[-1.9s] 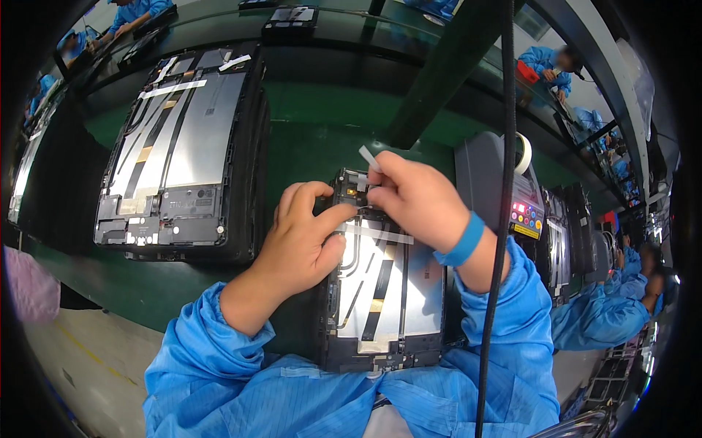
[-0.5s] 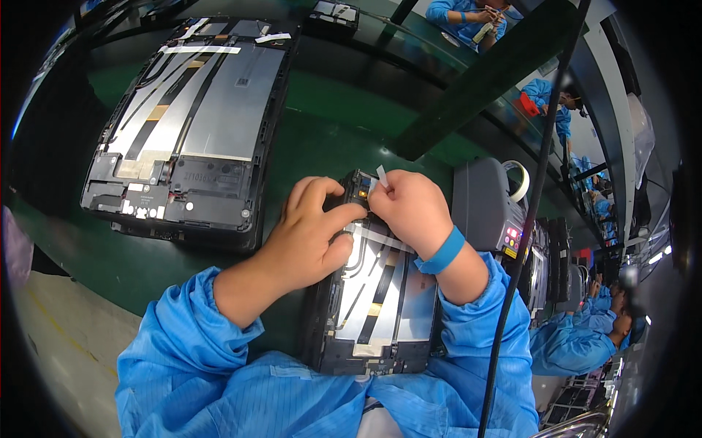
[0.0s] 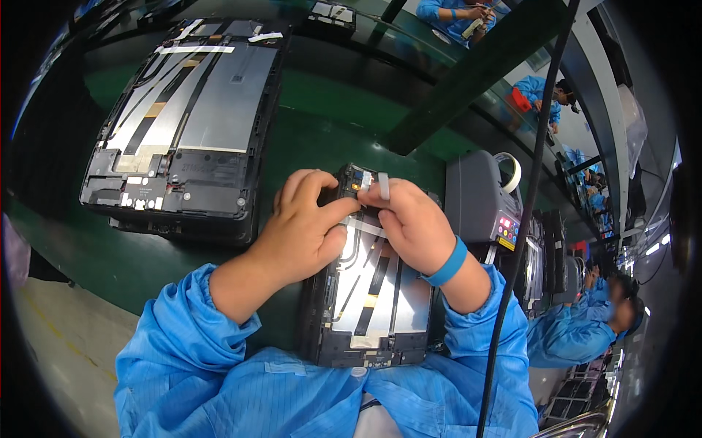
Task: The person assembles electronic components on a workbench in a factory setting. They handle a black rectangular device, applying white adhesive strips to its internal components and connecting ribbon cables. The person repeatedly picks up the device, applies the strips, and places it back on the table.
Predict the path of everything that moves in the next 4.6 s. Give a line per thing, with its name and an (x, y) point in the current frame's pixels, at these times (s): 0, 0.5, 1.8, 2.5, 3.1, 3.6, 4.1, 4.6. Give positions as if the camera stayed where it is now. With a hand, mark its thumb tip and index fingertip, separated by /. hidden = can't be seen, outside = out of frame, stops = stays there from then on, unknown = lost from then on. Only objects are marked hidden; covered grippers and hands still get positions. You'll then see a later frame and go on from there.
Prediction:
black open tablet chassis: (371, 274) (378, 271) (380, 277) (368, 276) (365, 278) (363, 271) (381, 273) (308, 107)
white adhesive strip: (384, 186) (410, 228) hidden (419, 223) (417, 221) (416, 220) (421, 218) (432, 12)
left hand: (332, 230)/(349, 204) (343, 234)/(357, 207) (403, 234)/(414, 219) (387, 215)/(405, 210) (407, 219)/(405, 209) (406, 217)/(405, 207) (332, 360)/(310, 255) outside/(93, 37)
right hand: (381, 218)/(368, 195) (401, 250)/(402, 242) (435, 237)/(445, 212) (419, 215)/(417, 220) (417, 211)/(417, 216) (416, 211)/(420, 220) (395, 325)/(420, 273) (376, 272)/(406, 124)

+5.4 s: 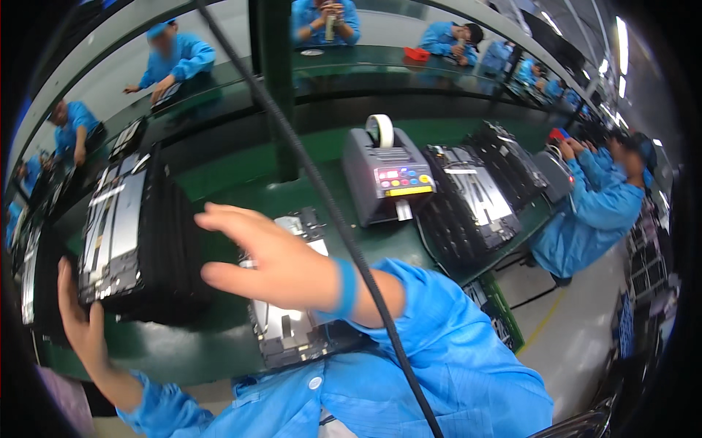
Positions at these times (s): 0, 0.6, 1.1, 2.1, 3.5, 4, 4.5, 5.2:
black open tablet chassis: (296, 307) (296, 307) (296, 307) (310, 288) (318, 290) stops
white adhesive strip: (404, 209) (413, 208) (458, 208) (254, 245) (258, 241) (257, 246) (259, 236) hidden
left hand: (89, 311)/(65, 269) (281, 326)/(288, 319) (297, 314)/(304, 304) (259, 276)/(252, 258) (255, 270)/(258, 249) stops
right hand: (212, 274)/(212, 214) (396, 208)/(386, 217) (423, 219)/(434, 211) (282, 254)/(279, 243) (270, 234)/(265, 232) (269, 238)/(268, 233) (271, 230)/(277, 232) (275, 234)/(262, 225)

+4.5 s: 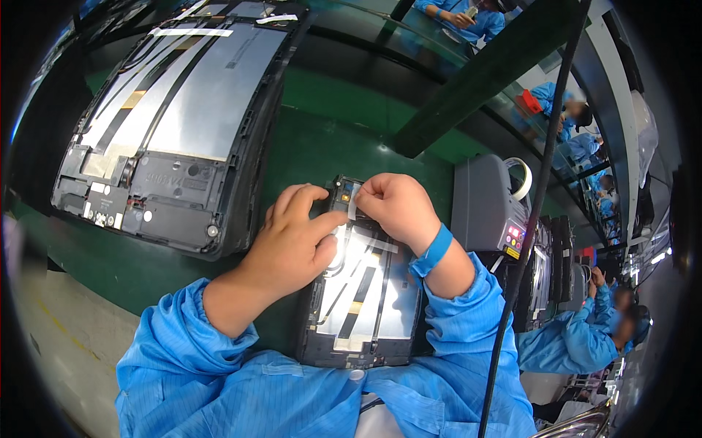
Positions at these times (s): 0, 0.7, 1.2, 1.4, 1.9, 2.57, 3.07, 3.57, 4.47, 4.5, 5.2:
black open tablet chassis: (364, 281) (364, 283) (365, 283) (366, 284) (362, 278) (374, 284) (372, 285) (361, 282) (351, 276) stops
white adhesive strip: hidden hidden hidden hidden (503, 267) (489, 257) (487, 256) (467, 267) (444, 184) (444, 184) (431, 189)
left hand: (326, 239)/(340, 219) (325, 238)/(341, 215) (323, 239)/(341, 215) (326, 239)/(342, 217) (325, 258)/(338, 220) (390, 298)/(408, 285) (390, 303)/(407, 292) (411, 261)/(422, 242) (392, 249)/(413, 233) (388, 248)/(409, 232) (385, 258)/(411, 235)
right hand: (361, 199)/(363, 202) (372, 211)/(363, 192) (357, 217)/(357, 200) (360, 227)/(356, 210) (439, 263)/(442, 250) (488, 258)/(473, 262) (481, 256)/(474, 258) (462, 275)/(456, 271) (419, 214)/(427, 192) (416, 215)/(425, 192) (415, 225)/(418, 195)

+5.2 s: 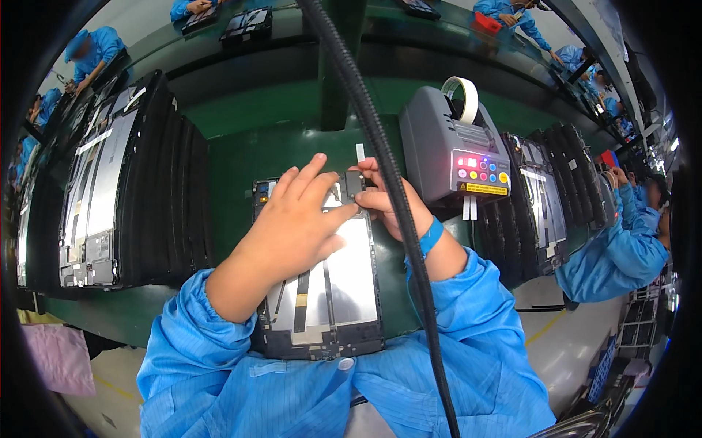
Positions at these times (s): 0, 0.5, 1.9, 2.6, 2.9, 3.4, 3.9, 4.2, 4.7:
black open tablet chassis: (318, 269) (320, 270) (319, 265) (55, 202) (78, 194) stops
white adhesive strip: (272, 199) (272, 199) (272, 199) (49, 97) hidden hidden hidden hidden hidden
white adhesive strip: (360, 153) (346, 204) (350, 200) (96, 64) (116, 93) stops
left hand: (335, 242)/(351, 209) (329, 229)/(339, 201) (292, 291)/(259, 223) unknown
right hand: (358, 197)/(358, 164) (362, 205)/(365, 199) (365, 276)/(384, 227) (89, 216)/(143, 112) (134, 274)/(163, 164) (477, 213)/(462, 215) (371, 298)/(367, 296) (332, 302)/(331, 298) (305, 284)/(309, 276)

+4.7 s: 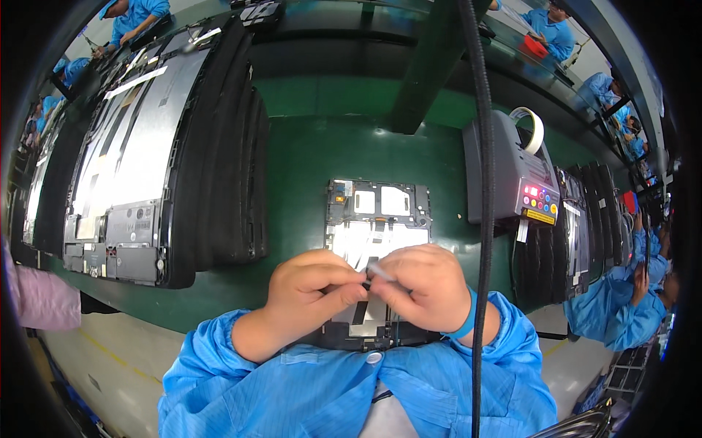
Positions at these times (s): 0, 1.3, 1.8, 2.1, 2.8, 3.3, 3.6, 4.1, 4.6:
black open tablet chassis: (377, 254) (375, 271) (376, 271) (373, 269) (374, 268) (372, 269) (370, 269) (374, 271) (384, 268)
white adhesive strip: (377, 269) (354, 172) (356, 175) (366, 175) (367, 176) (366, 177) (362, 174) hidden hidden
white adhesive strip: hidden hidden (348, 216) (347, 214) (355, 208) (353, 201) (352, 197) (349, 190) (347, 197)
left hand: (361, 290)/(359, 272) (333, 245)/(343, 213) (334, 244)/(340, 218) (336, 244)/(340, 221) (337, 244)/(344, 217) (337, 244)/(345, 215) (336, 242)/(342, 212) (338, 241)/(343, 210) (387, 316)/(385, 294)
right hand: (376, 283)/(381, 275) (360, 203)/(361, 191) (353, 210)/(356, 192) (358, 200)/(361, 202) (361, 188)/(367, 198) (358, 195)/(370, 195) (371, 200)/(352, 181) (374, 223)/(357, 205) (393, 313)/(392, 308)

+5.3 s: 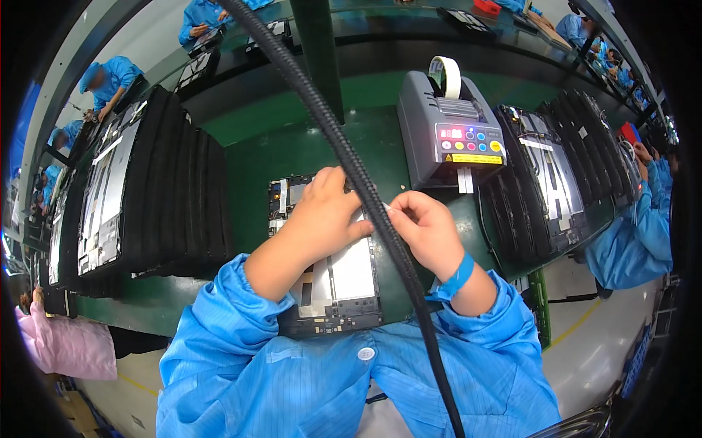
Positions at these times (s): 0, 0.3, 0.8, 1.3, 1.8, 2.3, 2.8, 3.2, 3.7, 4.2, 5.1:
black open tablet chassis: (324, 257) (323, 256) (325, 253) (327, 255) (329, 257) (317, 257) (82, 175) (100, 174) stops
stack of black tablet chassis: (540, 181) (540, 181) (540, 181) (540, 181) (540, 181) (540, 181) (540, 181) (540, 181) (540, 181) (533, 200) (499, 169)
white adhesive strip: (386, 207) (372, 168) (362, 181) (351, 196) (358, 194) (345, 190) (90, 89) (101, 114) hidden hidden hidden
white adhesive strip: (283, 196) hidden hidden hidden hidden (266, 191) (58, 123) hidden hidden hidden hidden
left hand: (362, 224)/(364, 190) (341, 232)/(346, 201) (336, 222)/(343, 196) (341, 203)/(341, 196) (334, 221)/(327, 183) (309, 353)/(271, 271) (88, 299)/(50, 192) (103, 293)/(60, 254) (439, 326)/(464, 288) (517, 227)/(489, 210) (399, 269)/(402, 183)
right hand: (384, 217)/(388, 215) (369, 197)/(375, 179) (358, 192)/(363, 179) (354, 198)/(364, 195) (369, 197)/(380, 193) (370, 293)/(379, 242) (110, 176)/(123, 158) (224, 231)/(231, 165) (590, 238)/(590, 233) (583, 234)/(557, 221) (589, 274)/(560, 214)

